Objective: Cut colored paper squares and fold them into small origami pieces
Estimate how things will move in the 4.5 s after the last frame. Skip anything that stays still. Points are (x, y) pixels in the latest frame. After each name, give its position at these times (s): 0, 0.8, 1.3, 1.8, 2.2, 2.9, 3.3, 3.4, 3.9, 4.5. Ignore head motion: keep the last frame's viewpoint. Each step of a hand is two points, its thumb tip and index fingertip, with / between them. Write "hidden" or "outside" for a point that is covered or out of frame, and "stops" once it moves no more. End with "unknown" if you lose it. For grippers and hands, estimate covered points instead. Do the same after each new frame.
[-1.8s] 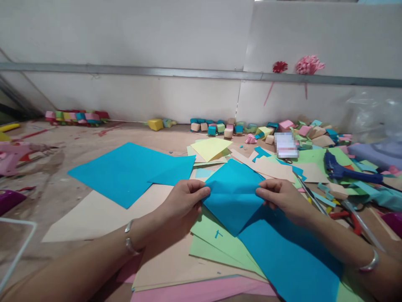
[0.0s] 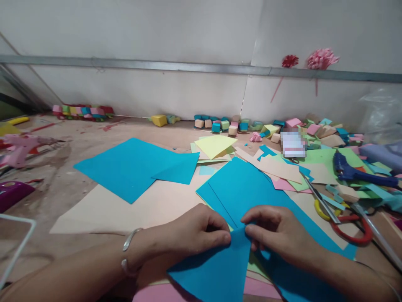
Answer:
small blue paper square: (217, 267) (240, 222) (243, 234) (233, 203) (234, 197) (232, 198) (230, 188) stops
left hand: (233, 240)/(223, 252) (222, 207)/(218, 219) (225, 212)/(222, 223) (214, 186)/(208, 195) (213, 181)/(209, 186) (211, 178)/(209, 184) (223, 183)/(213, 187) (225, 185)/(213, 187) (221, 185)/(209, 193) (218, 187)/(211, 189)
right hand: (244, 230)/(241, 227) (255, 204)/(249, 200) (253, 214)/(256, 222) (261, 193)/(265, 200) (263, 191)/(267, 198) (262, 192)/(264, 199) (262, 187)/(266, 196) (262, 187)/(265, 196) (261, 190)/(263, 198) (260, 191)/(262, 198)

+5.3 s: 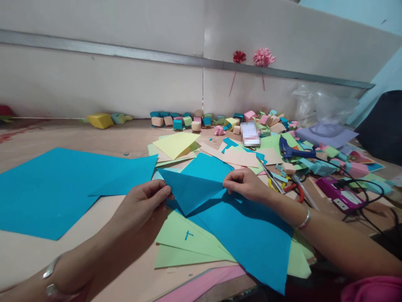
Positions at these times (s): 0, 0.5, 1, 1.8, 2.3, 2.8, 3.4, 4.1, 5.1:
small blue paper square: (190, 189) (190, 188) (190, 191) (190, 194) (190, 195) (190, 208) (195, 213) (200, 218) (203, 205)
left hand: (177, 186)/(173, 195) (175, 185)/(172, 194) (176, 185)/(168, 197) (175, 185)/(169, 196) (174, 185)/(168, 197) (177, 194)/(163, 205) (185, 199)/(175, 210) (182, 195)/(174, 206) (164, 180)/(155, 198)
right hand: (223, 185)/(226, 191) (222, 185)/(226, 192) (222, 186)/(225, 193) (291, 121)/(309, 90) unknown

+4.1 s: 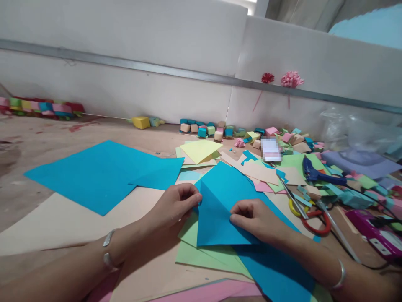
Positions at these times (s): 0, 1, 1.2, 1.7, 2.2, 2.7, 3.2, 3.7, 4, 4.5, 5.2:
small blue paper square: (220, 221) (222, 210) (221, 212) (205, 200) (201, 234) (210, 213) (208, 221) (218, 191) (219, 207) (219, 212) (221, 210)
left hand: (207, 196)/(198, 205) (194, 180)/(183, 194) (200, 189)/(190, 206) (198, 187)/(193, 187) (210, 204)/(205, 200) (204, 203)/(198, 200) (207, 200)/(202, 202) (205, 196)/(204, 193) (211, 199)/(211, 195) (203, 190)/(191, 204) (203, 192)/(190, 205)
right hand: (232, 220)/(234, 226) (233, 212)/(236, 215) (232, 212)/(236, 216) (258, 193)/(255, 193) (234, 215)/(227, 196) (236, 205)/(231, 194) (233, 209)/(235, 211) (238, 212)/(237, 201) (233, 213)/(234, 214) (233, 214)/(240, 217) (235, 210)/(234, 211)

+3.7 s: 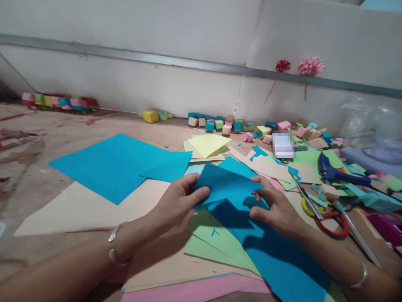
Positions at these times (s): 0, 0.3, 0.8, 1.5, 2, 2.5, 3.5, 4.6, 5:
small blue paper square: (227, 186) (228, 201) (228, 206) (229, 205) (233, 204) (228, 211) (236, 192) (229, 205) (234, 225)
left hand: (213, 190)/(213, 188) (220, 194)/(219, 189) (212, 184)/(199, 197) (211, 186)/(198, 198) (203, 199)/(210, 200) (210, 205)/(211, 211) (207, 203)/(218, 206) (213, 201)/(212, 206) (224, 222)/(223, 223)
right hand: (247, 208)/(246, 197) (243, 209)/(242, 209) (242, 209)/(249, 213) (244, 206)/(242, 207) (267, 197)/(257, 199) (249, 207)/(241, 210) (250, 202)/(253, 202) (242, 223)/(241, 192) (243, 212)/(241, 217)

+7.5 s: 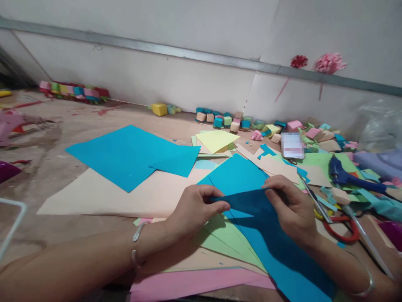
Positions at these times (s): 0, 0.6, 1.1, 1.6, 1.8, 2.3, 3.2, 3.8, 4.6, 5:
small blue paper square: (250, 201) (255, 198) (254, 200) (258, 200) (255, 200) (250, 202) (263, 205) (267, 208) (260, 203) (249, 194)
left hand: (230, 206)/(225, 208) (227, 202)/(225, 206) (233, 209)/(231, 200) (246, 204)/(238, 213) (237, 201)/(229, 212) (229, 202)/(224, 194) (248, 209)/(261, 219) (253, 217)/(276, 224) (256, 222)/(261, 218) (257, 240)/(263, 221)
right hand: (268, 191)/(265, 192) (273, 185)/(271, 186) (271, 185)/(268, 187) (266, 183)/(265, 186) (261, 182)/(260, 185) (252, 187)/(250, 190) (251, 187)/(249, 189) (251, 187)/(249, 190) (251, 187)/(250, 189) (265, 210)/(273, 208)

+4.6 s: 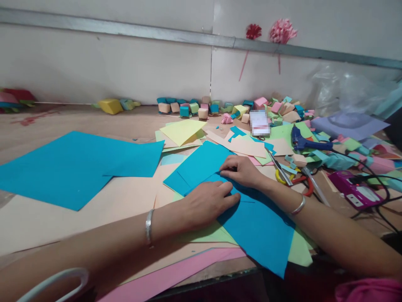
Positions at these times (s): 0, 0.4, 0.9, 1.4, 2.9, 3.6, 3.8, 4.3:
small blue paper square: (231, 186) (219, 180) (218, 187) (217, 188) (217, 177) (222, 188) (222, 190) (212, 176)
left hand: (229, 205)/(233, 200) (230, 221)/(235, 202) (200, 216)/(203, 208) (194, 200)/(184, 199) (202, 194)/(201, 202) (205, 202)/(209, 202) (200, 195)/(202, 201) (188, 179)/(191, 183)
right hand: (221, 173)/(221, 175) (235, 192)/(242, 188) (241, 204)/(250, 197) (241, 204)/(250, 197) (236, 182)/(237, 185) (223, 150)/(220, 124) (232, 143)/(226, 143) (231, 192)/(226, 181)

